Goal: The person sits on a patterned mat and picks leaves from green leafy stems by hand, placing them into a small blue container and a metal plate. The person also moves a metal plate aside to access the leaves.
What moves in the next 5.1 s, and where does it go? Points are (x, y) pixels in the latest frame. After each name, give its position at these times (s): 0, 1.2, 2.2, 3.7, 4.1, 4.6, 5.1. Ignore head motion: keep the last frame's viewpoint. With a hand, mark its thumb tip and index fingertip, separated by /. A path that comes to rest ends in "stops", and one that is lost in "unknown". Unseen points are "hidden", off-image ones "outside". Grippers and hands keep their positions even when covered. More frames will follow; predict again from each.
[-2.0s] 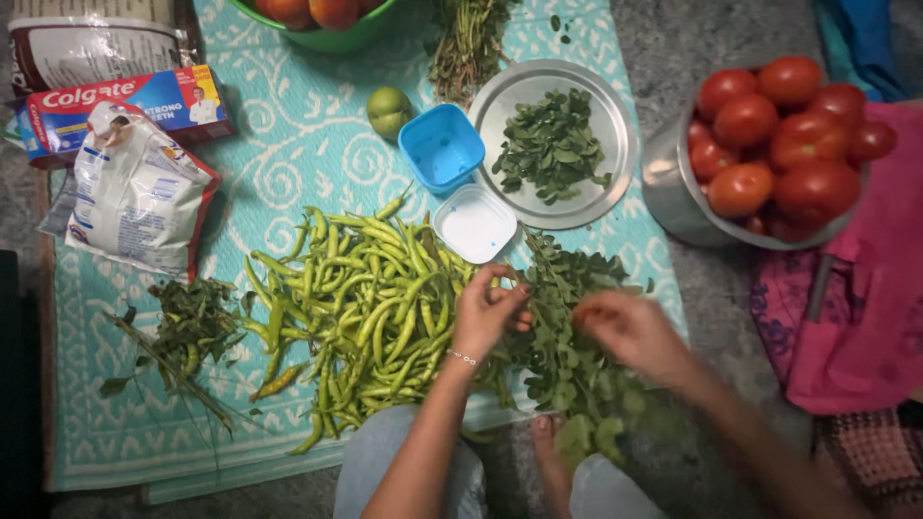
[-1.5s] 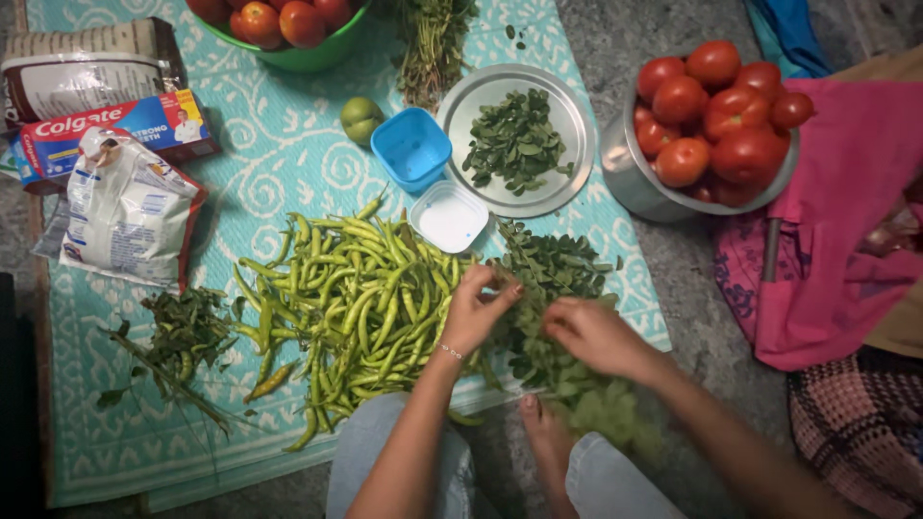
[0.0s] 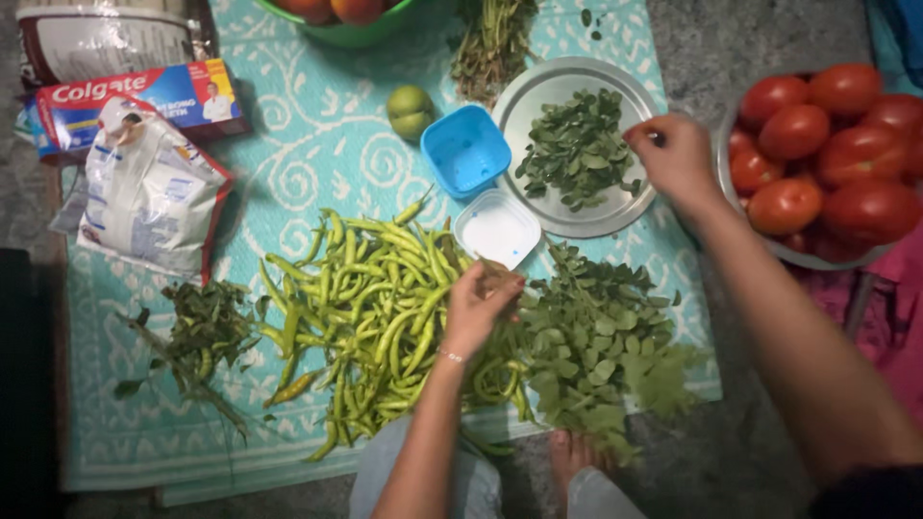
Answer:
leafy green sprig: (591, 353) (594, 379) (611, 348) (605, 348) (616, 353) (621, 371) (600, 340)
left hand: (516, 284)/(510, 274) (551, 298)/(525, 300) (541, 270)/(527, 273) (531, 282)/(532, 273) (536, 287)/(527, 289) (542, 302)/(527, 309) (489, 272)/(481, 277)
right hand: (636, 135)/(630, 131) (598, 339)/(604, 338) (654, 177)/(641, 188) (634, 134)/(634, 118) (656, 305)/(650, 291) (611, 363)/(608, 345) (733, 378)/(726, 370)

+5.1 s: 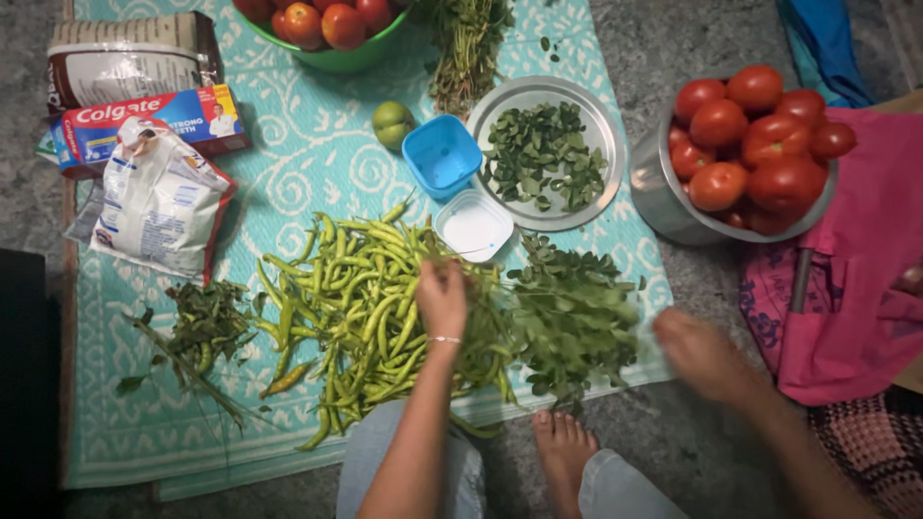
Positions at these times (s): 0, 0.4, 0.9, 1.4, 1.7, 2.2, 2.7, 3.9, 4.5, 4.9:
leafy green sprig: (555, 314) (554, 307) (553, 302) (544, 283) (548, 292) (534, 293) (538, 286) (529, 306) (533, 314) (491, 313)
left hand: (456, 263)/(451, 270) (483, 261)/(480, 259) (477, 255)/(470, 258) (492, 252)/(477, 258) (488, 252)/(475, 258) (467, 246)/(455, 253) (463, 241)/(450, 250) (462, 245)/(457, 248) (481, 249)/(475, 257) (424, 235)/(417, 240)
right hand: (668, 336)/(664, 331) (620, 219)/(603, 224) (566, 144)/(563, 141) (520, 281)/(521, 263) (530, 292)/(531, 282) (588, 318)/(587, 326) (557, 151)/(550, 149) (531, 300)/(517, 276) (555, 322)/(556, 318) (559, 336)/(564, 331)

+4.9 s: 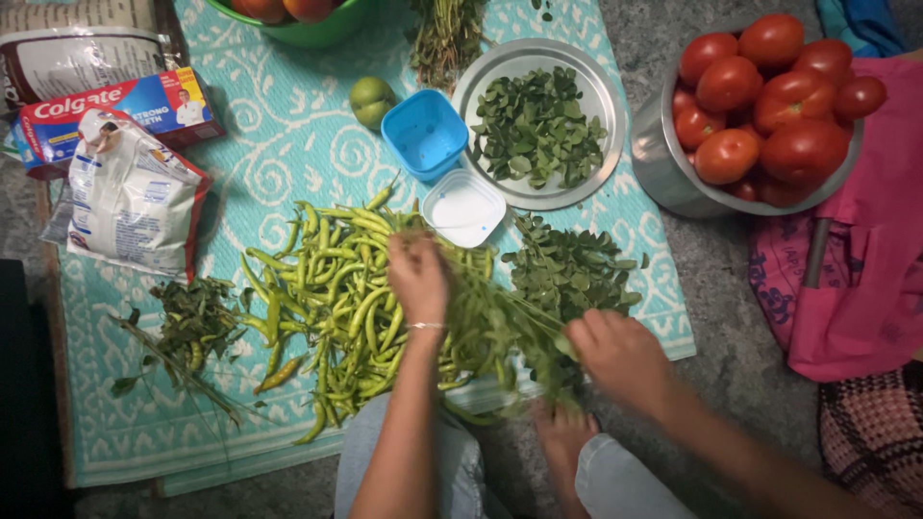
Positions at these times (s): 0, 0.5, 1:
leafy green sprig: (502, 320) (457, 313) (475, 301)
left hand: (427, 235)/(420, 239) (348, 251)/(347, 248) (359, 243)/(357, 248)
right hand: (577, 344)/(582, 339) (640, 321)/(638, 315) (592, 109)/(569, 119)

